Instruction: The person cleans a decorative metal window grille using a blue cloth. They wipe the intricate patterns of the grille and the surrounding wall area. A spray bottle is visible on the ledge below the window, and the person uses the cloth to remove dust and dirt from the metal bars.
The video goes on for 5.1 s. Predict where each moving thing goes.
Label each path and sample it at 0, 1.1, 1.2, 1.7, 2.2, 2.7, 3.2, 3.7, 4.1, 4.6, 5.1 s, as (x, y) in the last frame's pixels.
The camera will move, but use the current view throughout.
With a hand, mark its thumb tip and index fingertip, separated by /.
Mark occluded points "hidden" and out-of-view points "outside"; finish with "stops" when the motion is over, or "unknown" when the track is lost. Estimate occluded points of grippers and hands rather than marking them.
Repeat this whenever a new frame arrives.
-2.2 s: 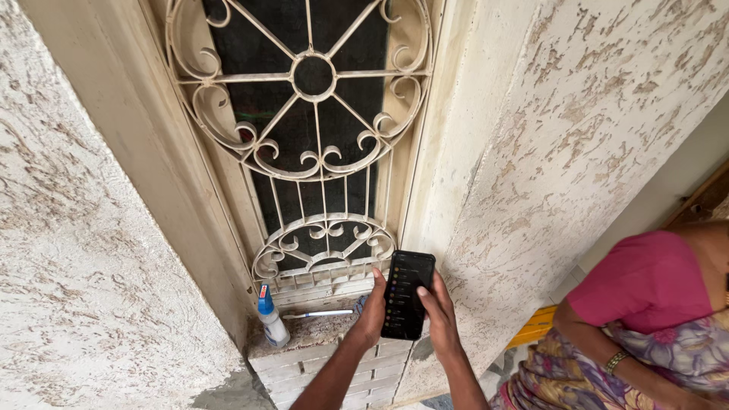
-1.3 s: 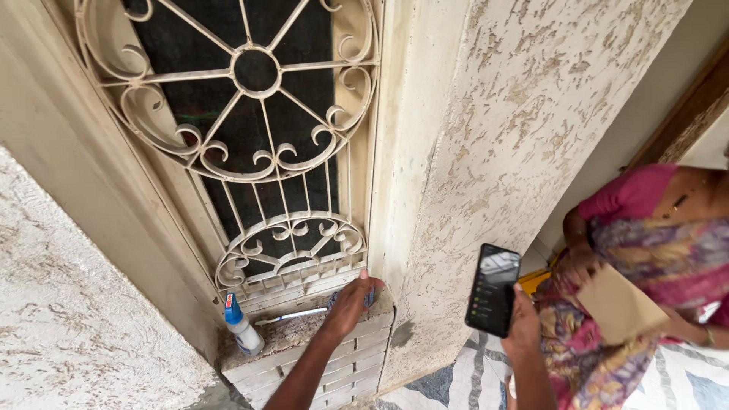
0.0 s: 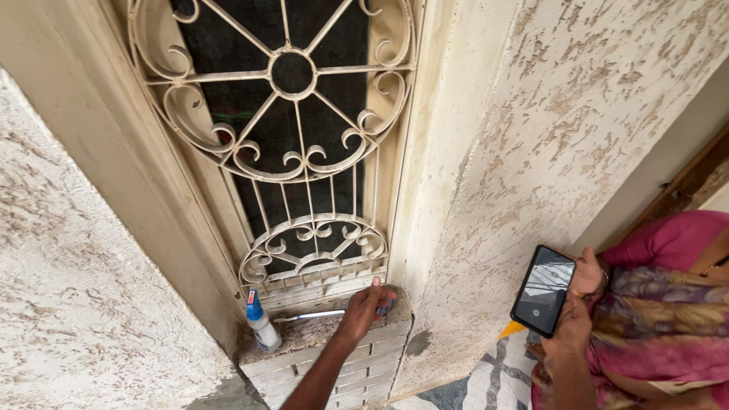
black smartphone: (543, 290) (569, 294) (576, 302) hidden hidden hidden hidden hidden hidden hidden hidden
blue striped cloth: (383, 305) (383, 305) (383, 305) (366, 306) (373, 234) (347, 65) (346, 44) (325, 54) outside (265, 40) outside
left hand: (375, 279)/(393, 299) (307, 319)/(308, 318) (286, 318)/(287, 317) (240, 332)/(236, 325) (220, 270)/(210, 263) (233, 22)/outside (186, 30)/outside (177, 44)/outside (179, 56)/outside (250, 105)/(211, 57) (254, 144)/(220, 94)
right hand: (574, 289)/(558, 275) (546, 248)/(521, 255) (486, 276)/(472, 274) (347, 325)/(346, 310) (397, 235)/(404, 227) (331, 96)/(331, 68) (358, 89)/(363, 68) (337, 99)/(317, 72) outside (293, 81)/(275, 48) (276, 37)/outside

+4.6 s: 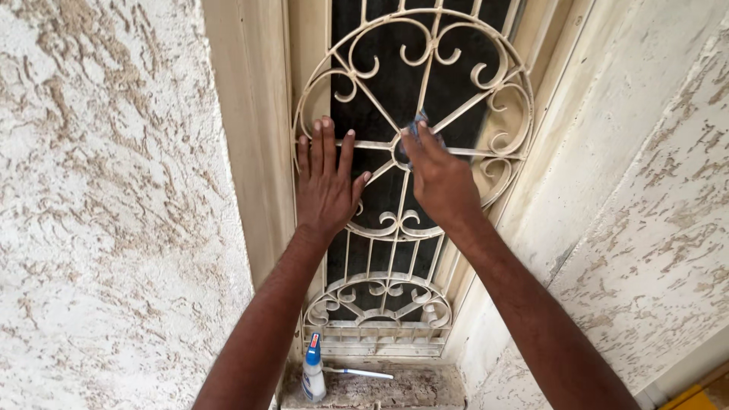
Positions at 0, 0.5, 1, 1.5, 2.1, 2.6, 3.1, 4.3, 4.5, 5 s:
blue striped cloth: (418, 132) (404, 82) (438, 53) (420, 109) (313, 134) (356, 69) (397, 172) (397, 160) (384, 159) (370, 99)
left hand: (368, 173)/(347, 128) (363, 208)/(346, 160) (359, 220)/(344, 184) (352, 228)/(341, 194) (355, 232)/(343, 201) (353, 233)/(346, 200) (352, 230)/(344, 197) stops
right hand: (415, 159)/(406, 130) (410, 121)/(407, 84) (422, 80)/(455, 49) (408, 136)/(412, 132) (332, 173)/(314, 143) (343, 115)/(366, 74) (436, 195)/(426, 165) (373, 194)/(395, 162) (381, 197)/(382, 174) (358, 137)/(359, 108)

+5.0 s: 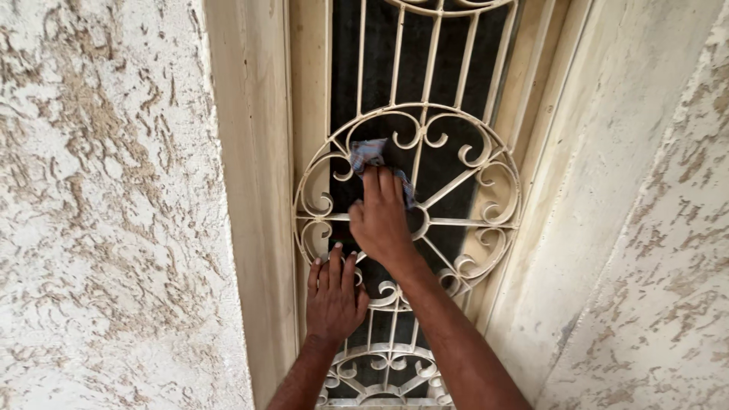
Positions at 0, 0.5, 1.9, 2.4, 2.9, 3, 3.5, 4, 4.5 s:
blue striped cloth: (377, 166) (389, 219) (466, 218) (465, 204) (461, 215) (454, 211) (431, 232) (477, 232) (425, 208)
right hand: (366, 199)/(366, 173) (416, 231)/(414, 223) (432, 229)/(431, 213) (486, 230)/(465, 215) (480, 250)/(455, 214) (488, 242)/(451, 211) (445, 241)/(437, 214) (491, 230)/(478, 201) (435, 216)/(426, 191)

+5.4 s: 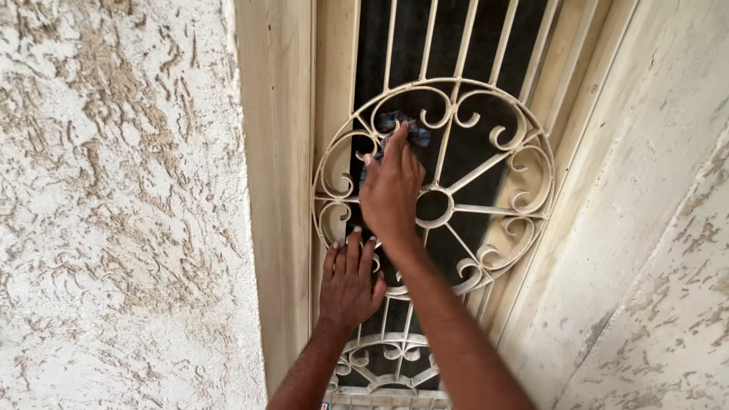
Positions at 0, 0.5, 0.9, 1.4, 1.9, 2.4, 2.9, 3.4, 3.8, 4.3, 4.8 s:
blue striped cloth: (399, 134) (396, 153) (368, 129) (439, 181) (400, 170) (494, 99) (465, 162) (446, 106) (441, 127) (504, 147) (477, 107)
left hand: (380, 274)/(368, 239) (379, 273)/(367, 237) (378, 270)/(367, 236) (383, 272)/(371, 236) (382, 268)/(371, 231) (420, 115)/(408, 62) (410, 114)/(406, 75) stops
right hand: (371, 159)/(400, 127) (413, 146)/(399, 111) (370, 163)/(372, 137) (455, 186)/(455, 141) (410, 199)/(404, 169) (449, 101)/(498, 56) (469, 156)/(467, 143) (448, 145)/(434, 113) (440, 168)/(444, 133) (520, 146)/(531, 126) (477, 138)/(486, 136)

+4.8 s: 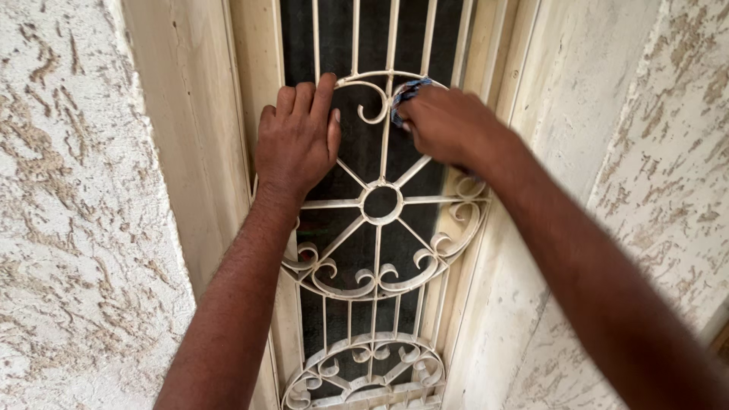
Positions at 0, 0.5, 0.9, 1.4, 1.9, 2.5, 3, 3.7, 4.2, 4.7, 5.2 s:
blue striped cloth: (408, 99) (409, 103) (431, 136) (422, 111) (514, 96) (411, 161) (427, 174) (460, 159) (447, 203) (504, 133) (485, 198)
right hand: (412, 131)/(420, 127) (413, 125)/(398, 113) (453, 100)/(440, 100) (424, 105)/(429, 93) (518, 89)/(526, 69) (410, 187)/(408, 174) (402, 194)/(395, 173) (451, 160)/(456, 142) (466, 166)/(459, 144) (511, 134)/(516, 101) (486, 227)/(486, 199)

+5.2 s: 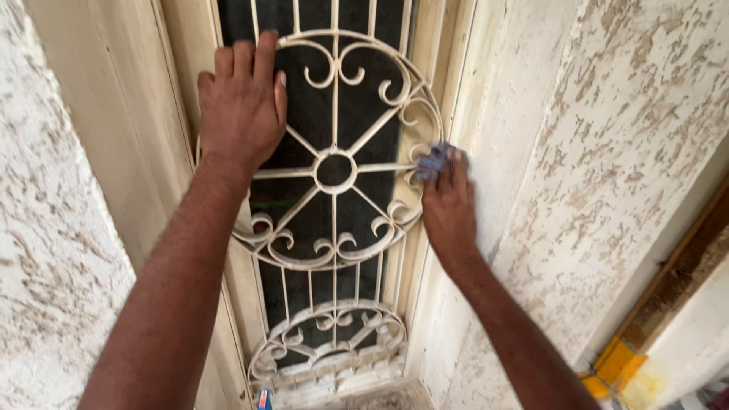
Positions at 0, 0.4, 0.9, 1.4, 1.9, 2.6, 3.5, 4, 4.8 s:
blue striped cloth: (436, 163) (445, 178) (394, 259) (415, 198) (379, 235) (400, 253) (414, 212) (422, 216) (428, 173)
left hand: (280, 79)/(265, 37) (279, 76)/(263, 33) (278, 74)/(263, 29) (280, 72)/(262, 30) (276, 74)/(261, 28) (279, 77)/(258, 29) (279, 78)/(258, 26) (282, 76)/(256, 28) (294, 91)/(260, 31)
right hand: (438, 190)/(437, 163) (464, 163)/(454, 159) (399, 279)/(396, 275) (410, 229)/(412, 209) (387, 227)/(391, 200) (420, 262)/(421, 261) (402, 226)/(398, 208) (429, 230)/(414, 210) (453, 177)/(423, 174)

